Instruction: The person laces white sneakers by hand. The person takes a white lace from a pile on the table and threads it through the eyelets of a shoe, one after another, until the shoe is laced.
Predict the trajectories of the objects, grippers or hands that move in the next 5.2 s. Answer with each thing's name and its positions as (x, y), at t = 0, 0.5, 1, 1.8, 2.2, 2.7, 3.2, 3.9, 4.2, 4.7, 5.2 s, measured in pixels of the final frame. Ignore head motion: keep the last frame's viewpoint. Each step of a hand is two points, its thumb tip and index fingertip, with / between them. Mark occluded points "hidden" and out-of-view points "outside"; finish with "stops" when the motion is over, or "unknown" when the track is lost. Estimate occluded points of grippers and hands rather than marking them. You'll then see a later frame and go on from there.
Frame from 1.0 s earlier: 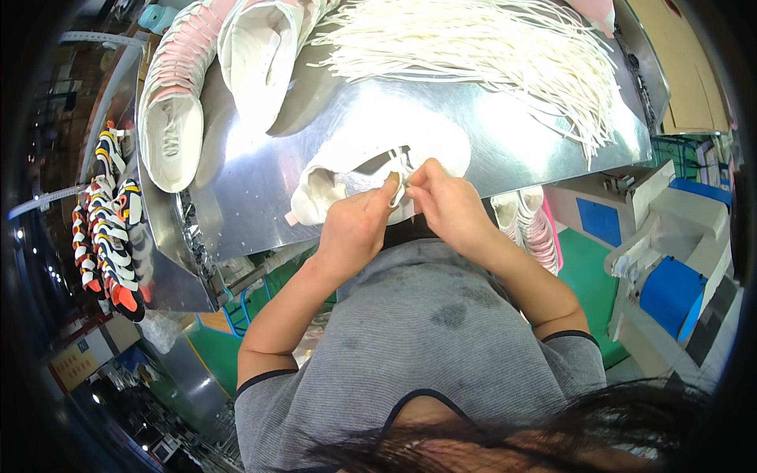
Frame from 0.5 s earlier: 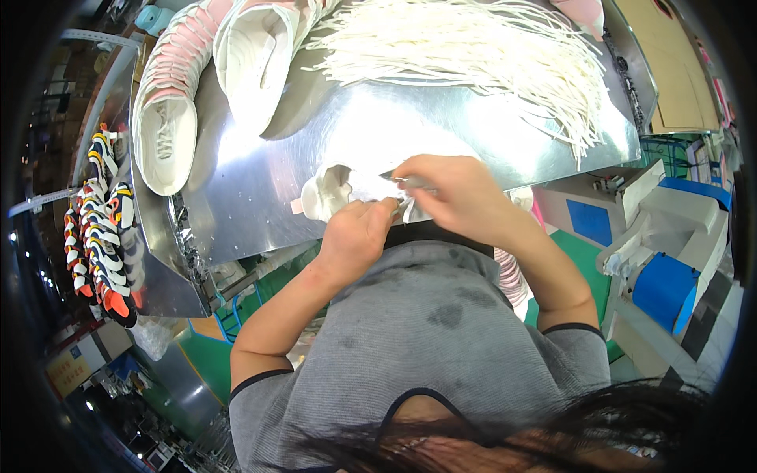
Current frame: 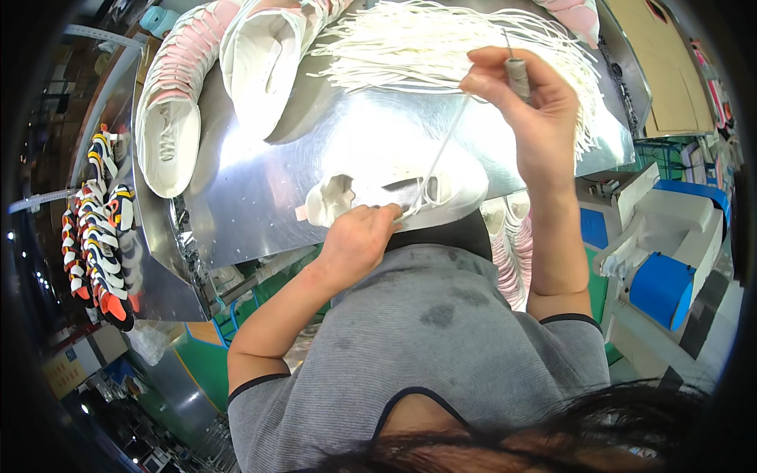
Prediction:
white sneaker: (396, 189) (391, 190) (400, 191) (380, 193) (380, 198) (384, 186) (394, 179) (389, 172) (373, 126) (372, 143) (370, 152)
white shoelace: (426, 183) (417, 179) (414, 177) (404, 183) (404, 183) (410, 178) (415, 174) (418, 171) (404, 140) (406, 145) (405, 158)
awl with gray handle: (517, 74) (436, 131) (423, 132) (413, 155) (430, 178) (436, 165) (441, 153) (467, 173) (474, 213) (433, 133) (432, 127)
left hand: (394, 228)/(394, 214) (411, 211)/(403, 203) (390, 210)/(392, 204) (396, 180)/(375, 160) (390, 182)/(373, 164) (381, 189)/(378, 162) (379, 175)/(370, 155) (400, 197)/(390, 183) (388, 165)/(380, 157) (386, 142)/(376, 139) (382, 169)/(384, 159)
right hand: (460, 87)/(454, 67) (411, 139)/(410, 128) (403, 141)/(402, 130) (392, 166)/(390, 156) (415, 175)/(420, 170) (391, 174)/(399, 167) (431, 158)/(436, 145) (455, 195)/(458, 181) (444, 224)/(444, 211) (422, 132)/(425, 128) (423, 132)/(429, 127)

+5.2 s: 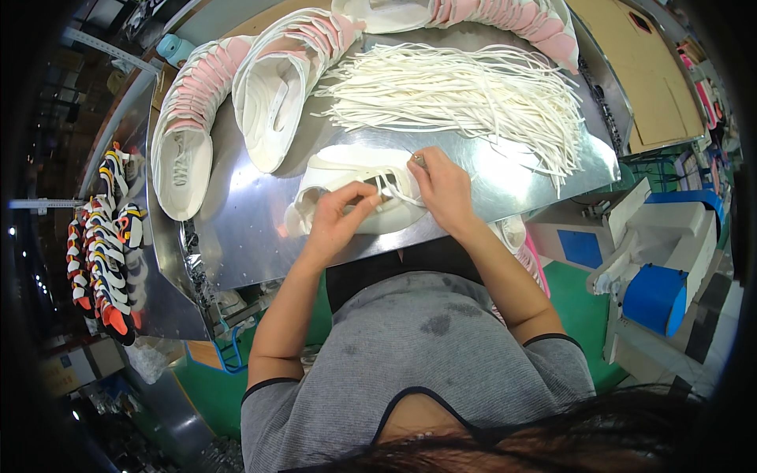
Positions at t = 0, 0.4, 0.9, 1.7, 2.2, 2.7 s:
white sneaker: (364, 187) (358, 194) (361, 168) (361, 187) (361, 186) (355, 192)
white shoelace: (396, 192) (384, 192) (401, 183) (385, 186) (384, 191) (377, 201)
awl with gray handle: (420, 162) (417, 216) (426, 200) (407, 188) (420, 220) (401, 217)
left hand: (375, 202)/(377, 193) (372, 217)/(366, 200) (375, 208)/(380, 197) (379, 212)/(371, 201) (377, 208)/(370, 200) (371, 216)/(362, 209)
right hand: (412, 167)/(417, 163) (412, 231)/(413, 221) (401, 210)/(401, 202) (395, 190)/(394, 180) (408, 218)/(414, 216) (392, 217)/(399, 213)

